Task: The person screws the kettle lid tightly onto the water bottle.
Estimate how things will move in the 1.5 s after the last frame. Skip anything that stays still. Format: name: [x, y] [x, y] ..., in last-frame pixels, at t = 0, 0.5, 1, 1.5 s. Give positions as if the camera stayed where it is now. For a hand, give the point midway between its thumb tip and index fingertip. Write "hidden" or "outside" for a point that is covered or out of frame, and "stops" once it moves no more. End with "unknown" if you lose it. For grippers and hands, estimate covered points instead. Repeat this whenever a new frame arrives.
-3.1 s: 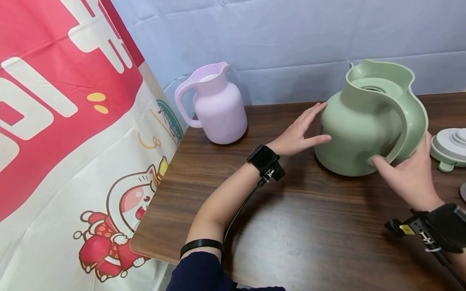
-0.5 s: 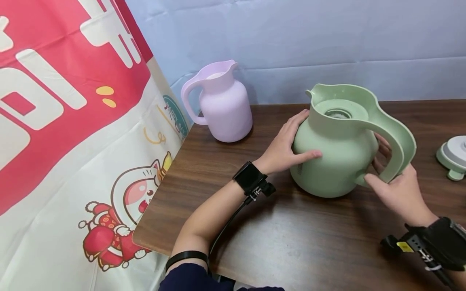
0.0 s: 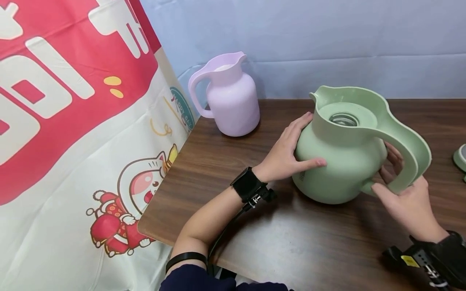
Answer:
green thermos jug: [341, 152] [337, 158] [335, 161] [334, 161]
left hand: [324, 138] [321, 148] [319, 159] [315, 169]

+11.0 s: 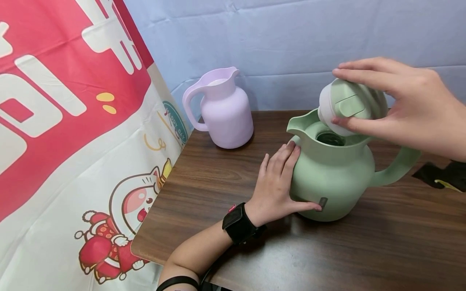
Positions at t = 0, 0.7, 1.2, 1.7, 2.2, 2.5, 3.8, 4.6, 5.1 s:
green and white screw lid: hidden [333, 119] [328, 125] [332, 129] [333, 128] [334, 126] stops

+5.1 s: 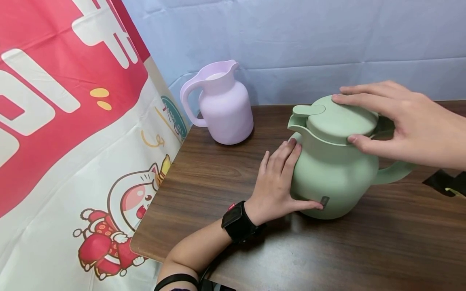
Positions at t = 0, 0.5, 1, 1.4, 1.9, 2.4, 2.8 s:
right hand: [347, 121] [346, 122] [346, 123] [358, 114] [353, 118] [349, 119] [348, 120]

